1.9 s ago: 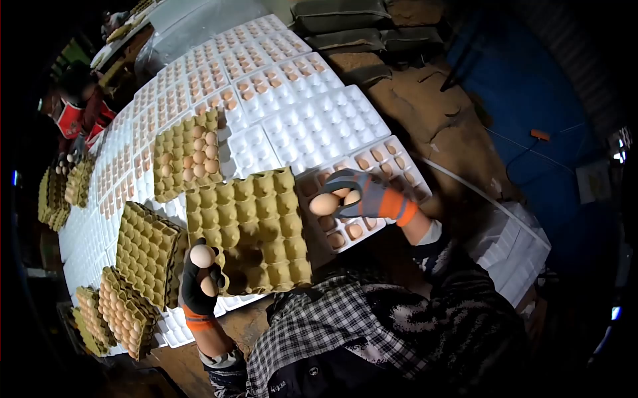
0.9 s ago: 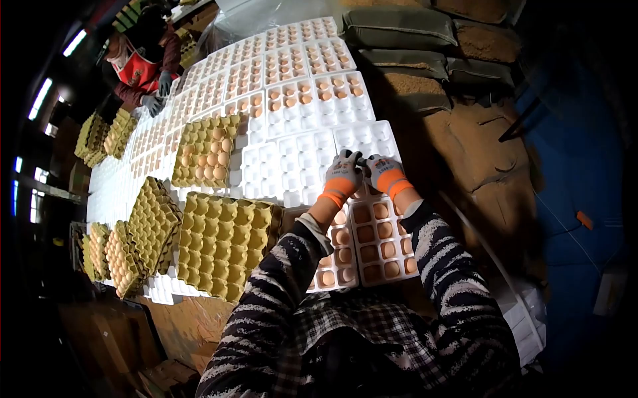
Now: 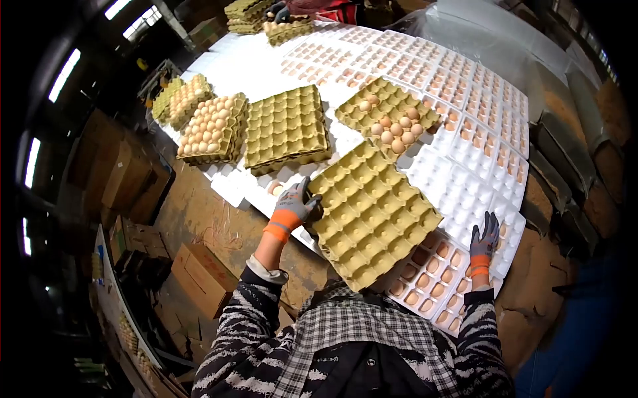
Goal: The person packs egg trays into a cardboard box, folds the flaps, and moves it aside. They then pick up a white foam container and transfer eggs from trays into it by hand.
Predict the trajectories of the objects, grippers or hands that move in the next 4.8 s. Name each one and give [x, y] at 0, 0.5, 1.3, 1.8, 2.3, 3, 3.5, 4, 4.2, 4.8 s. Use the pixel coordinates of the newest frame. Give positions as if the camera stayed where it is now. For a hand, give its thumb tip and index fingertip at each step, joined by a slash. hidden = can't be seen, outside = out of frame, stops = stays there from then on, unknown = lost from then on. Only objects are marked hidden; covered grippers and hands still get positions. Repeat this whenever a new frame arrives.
yellow pulp egg tray: [371, 214] [312, 141] [286, 126] stops
handful of eggs: hidden hidden [312, 214] [330, 237] [356, 224] [433, 201] [455, 190] hidden hidden hidden
handful of eggs: hidden hidden hidden [372, 275] [395, 261] [458, 231] [463, 210] hidden hidden hidden
left hand: [320, 198]/[306, 177] [246, 121]/[239, 99] [302, 219]/[313, 199] [327, 244]/[341, 237] [350, 237]/[368, 220] [428, 217]/[442, 200] [458, 196]/[460, 193] [463, 168]/[471, 167] [445, 169]/[455, 167] [380, 214]/[392, 203]
right hand: [475, 229]/[484, 214] [369, 174]/[371, 153] [370, 240]/[377, 223] [364, 281]/[378, 267] [381, 266]/[396, 250] [454, 234]/[465, 224] [462, 209]/[470, 198] [459, 204]/[469, 191] [454, 192]/[457, 184] [398, 244]/[408, 229]

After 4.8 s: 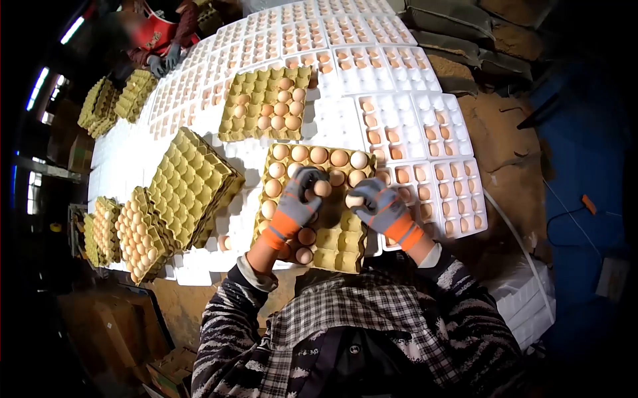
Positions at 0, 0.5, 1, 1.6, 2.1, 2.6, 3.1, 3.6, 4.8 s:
handful of eggs: [321, 188] [326, 164] [335, 132] [331, 101] [333, 105] hidden hidden hidden hidden
handful of eggs: [356, 201] [384, 159] [372, 124] [350, 104] hidden hidden hidden hidden hidden
handful of eggs: hidden hidden hidden hidden hidden [262, 165] [245, 168] [269, 145] [391, 104]
handful of eggs: hidden hidden hidden hidden hidden [323, 164] [324, 159] [301, 157] [415, 130]
left hand: [321, 198]/[323, 179] [328, 170]/[325, 155] [332, 143]/[333, 127] [335, 109]/[333, 99] [296, 151]/[308, 138] [260, 160]/[261, 155] [245, 161]/[251, 149] [270, 150]/[270, 136] [394, 101]/[396, 94]
right hand: [358, 208]/[356, 188] [379, 168]/[379, 144] [363, 136]/[364, 120] [345, 106]/[343, 95] [330, 144]/[325, 129] [316, 172]/[317, 153] [320, 151]/[316, 145] [305, 170]/[291, 157] [411, 135]/[410, 123]

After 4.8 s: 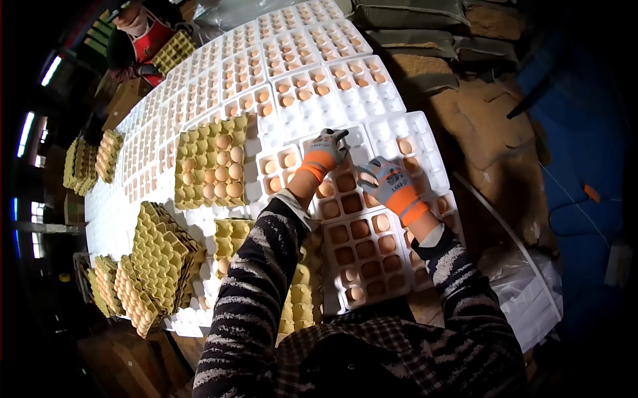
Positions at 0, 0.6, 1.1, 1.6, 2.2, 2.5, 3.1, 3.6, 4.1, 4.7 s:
handful of eggs: hidden hidden [223, 289] [231, 295] [219, 266] [205, 240] [266, 121] [277, 115] hidden hidden
handful of eggs: hidden hidden [255, 274] [256, 275] [237, 264] [297, 184] [311, 120] hidden hidden hidden
handful of eggs: hidden hidden hidden hidden hidden hidden hidden hidden [238, 312] [250, 317]
left hand: [340, 143]/[344, 132] [279, 165]/[287, 149] [224, 294]/[224, 283] [229, 299]/[228, 285] [218, 276]/[217, 259] [212, 251]/[203, 228] [270, 127]/[273, 118] [282, 118]/[282, 103] [207, 279]/[207, 262] [220, 315]/[218, 299]
right hand: [363, 185]/[362, 168] [374, 181]/[369, 169] [258, 298]/[252, 286] [261, 282]/[252, 263] [245, 270]/[230, 255] [293, 184]/[289, 171] [307, 127]/[306, 118] [310, 113]/[303, 103] [250, 273]/[239, 256] [265, 315]/[255, 301]

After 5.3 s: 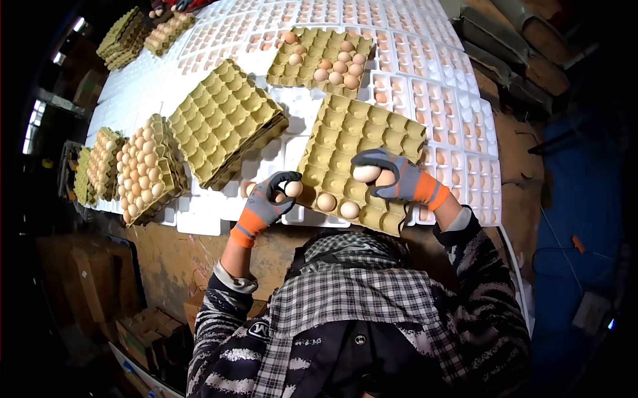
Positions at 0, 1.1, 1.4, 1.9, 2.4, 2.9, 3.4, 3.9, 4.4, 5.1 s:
yellow pulp egg tray: [359, 161] [359, 161] [359, 161] [359, 161] [359, 161] [362, 146] [214, 107] [219, 119] stops
handful of eggs: [289, 191] [480, 112] [477, 95] [476, 89] hidden hidden hidden hidden hidden hidden
handful of eggs: [373, 175] [500, 144] [496, 133] hidden hidden hidden hidden hidden hidden hidden
handful of eggs: hidden hidden hidden hidden hidden hidden hidden [380, 208] [386, 185] [394, 154]
handful of eggs: hidden hidden hidden hidden hidden hidden hidden [396, 215] [405, 198] [415, 178]
left hand: [298, 204]/[300, 181] [473, 124]/[475, 107] [474, 103]/[476, 96] [475, 95]/[475, 89] [467, 109]/[465, 87] [309, 160]/[293, 149] [179, 141]/[168, 151] [366, 221]/[380, 196] [382, 199]/[390, 182] [381, 176]/[395, 162]
right hand: [371, 196]/[351, 170] [497, 151]/[497, 140] [490, 143]/[489, 134] [487, 119]/[489, 108] [485, 120]/[494, 111] [414, 194]/[421, 155] [390, 167]/[393, 129] [394, 227]/[401, 208] [400, 206]/[410, 187] [415, 185]/[420, 168]

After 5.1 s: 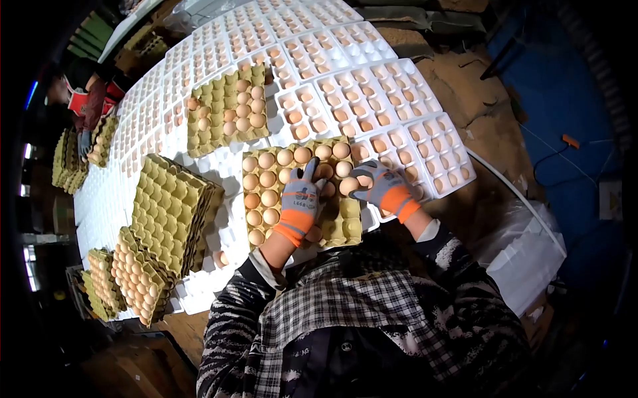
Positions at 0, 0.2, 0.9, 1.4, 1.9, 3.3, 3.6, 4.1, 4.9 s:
handful of eggs: [321, 174] [323, 170] [333, 55] [345, 34] hidden hidden hidden hidden hidden
handful of eggs: [355, 184] [396, 154] [385, 53] [368, 52] hidden hidden hidden hidden hidden
handful of eggs: hidden hidden hidden hidden hidden [317, 157] [316, 117] [365, 39] [272, 132]
brown egg: hidden hidden hidden hidden hidden [337, 159] [355, 116] [385, 44] [320, 100]
left hand: [319, 201]/[326, 180] [325, 183]/[322, 162] [341, 61]/[335, 52] [349, 39]/[347, 30] [297, 96]/[299, 87] [321, 182]/[322, 162] [317, 121]/[316, 113] [368, 44]/[363, 35] [282, 138]/[279, 122]
right hand: [357, 192]/[356, 172] [397, 148]/[391, 142] [381, 57]/[379, 45] [364, 54]/[362, 45] [359, 100]/[353, 82] [344, 167]/[336, 164] [362, 115]/[356, 103] [380, 48]/[382, 37] [317, 106]/[313, 91]

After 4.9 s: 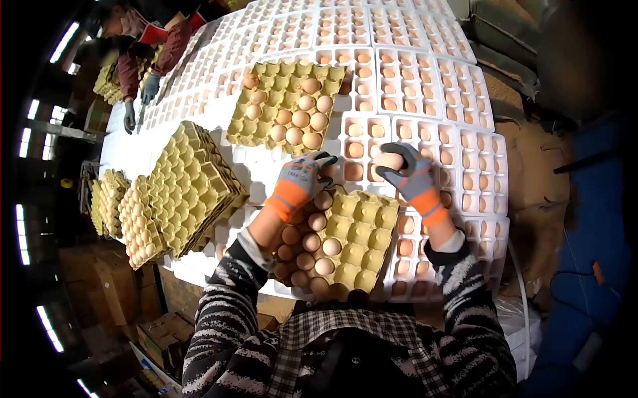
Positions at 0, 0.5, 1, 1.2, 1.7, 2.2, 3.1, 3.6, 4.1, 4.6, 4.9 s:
yellow pulp egg tray: [334, 242] [334, 242] [326, 235] [336, 235] [414, 251] [448, 227] stops
handful of eggs: [321, 167] [256, 169] hidden hidden hidden hidden hidden hidden hidden hidden hidden
brown egg: [390, 161] [285, 163] [297, 168] [297, 168] [297, 168] [297, 169] [303, 246] [283, 189] [292, 190] [301, 191] [301, 191]
handful of eggs: hidden hidden hidden hidden hidden hidden [438, 262] [449, 272] [431, 275] [433, 241] [433, 244]
left hand: [329, 179]/[334, 158] [258, 177]/[256, 156] [274, 222]/[265, 198] [279, 228]/[270, 205] [350, 264]/[341, 224] [311, 188]/[316, 165] [319, 251]/[257, 210] [287, 191]/[280, 170] [326, 210]/[327, 184] [399, 282]/[405, 261] [399, 285]/[410, 268]
right hand: [382, 170]/[386, 148] [287, 170]/[279, 154] [373, 212]/[387, 187] [371, 262]/[394, 243] [465, 266]/[476, 248] [501, 238]/[515, 222] [429, 278]/[433, 259] [454, 278]/[459, 263] [429, 283]/[438, 262] [428, 258]/[431, 240] [426, 251]/[433, 229]

